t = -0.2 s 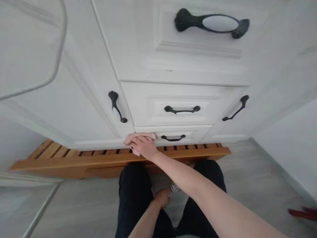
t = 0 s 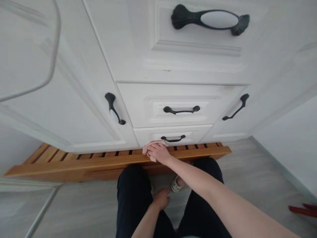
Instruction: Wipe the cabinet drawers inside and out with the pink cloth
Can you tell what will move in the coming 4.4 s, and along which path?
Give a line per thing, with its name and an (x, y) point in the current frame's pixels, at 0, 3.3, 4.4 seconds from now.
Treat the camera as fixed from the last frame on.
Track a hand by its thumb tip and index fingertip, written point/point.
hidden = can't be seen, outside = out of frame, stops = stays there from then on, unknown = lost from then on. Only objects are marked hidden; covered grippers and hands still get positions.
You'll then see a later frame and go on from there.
pink patterned cloth: (153, 147) (185, 159) (223, 179)
right hand: (149, 153)/(149, 152) (188, 157)/(186, 159) (227, 171)/(215, 158)

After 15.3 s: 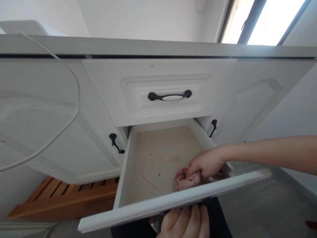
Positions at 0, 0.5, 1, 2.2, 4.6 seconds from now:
pink patterned cloth: (187, 180) (140, 139) hidden (200, 180) hidden
white drawer with black handle: (178, 196) (178, 196) (186, 196) (180, 203) (171, 198)
left hand: (198, 213)/(204, 209) (201, 212)/(203, 210) (203, 213)/(204, 210) (201, 219)/(204, 211) (202, 222)/(205, 211)
right hand: (203, 175)/(190, 183) (135, 134)/(134, 133) unknown

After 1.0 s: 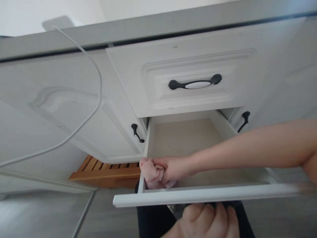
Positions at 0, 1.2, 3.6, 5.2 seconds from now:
pink patterned cloth: hidden (227, 178) hidden outside
white drawer with black handle: (208, 192) (201, 197) (192, 190) (192, 167)
left hand: (228, 212)/(230, 210) (225, 217)/(230, 211) (226, 220)/(231, 211) (214, 186)/(222, 182)

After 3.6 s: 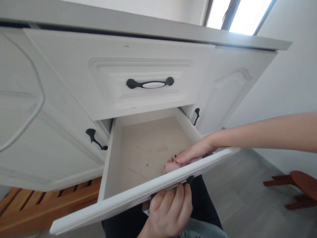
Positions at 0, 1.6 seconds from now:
white drawer with black handle: (158, 184) (158, 162)
left hand: (186, 198)/(188, 188) (176, 173)/(181, 167)

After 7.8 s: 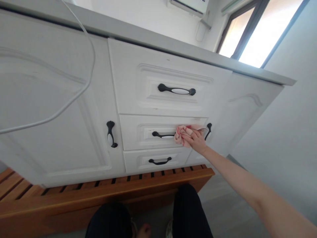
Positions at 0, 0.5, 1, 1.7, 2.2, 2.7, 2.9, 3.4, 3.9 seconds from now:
pink patterned cloth: (186, 134) (197, 126) (190, 148) (161, 166) (149, 152) (203, 153) (203, 184) (201, 192) (206, 186)
white drawer with black handle: (158, 159) (158, 159) (158, 159) (158, 159) (158, 159) (162, 158) (161, 159) (164, 163) (166, 180)
right hand: (185, 138)/(179, 137) (187, 133)/(190, 122) (185, 153)/(184, 145) (163, 178)/(159, 170) (143, 158)/(143, 153) (200, 157)/(198, 150) (204, 178)/(202, 170) (201, 189)/(200, 179) (200, 192)/(203, 176)

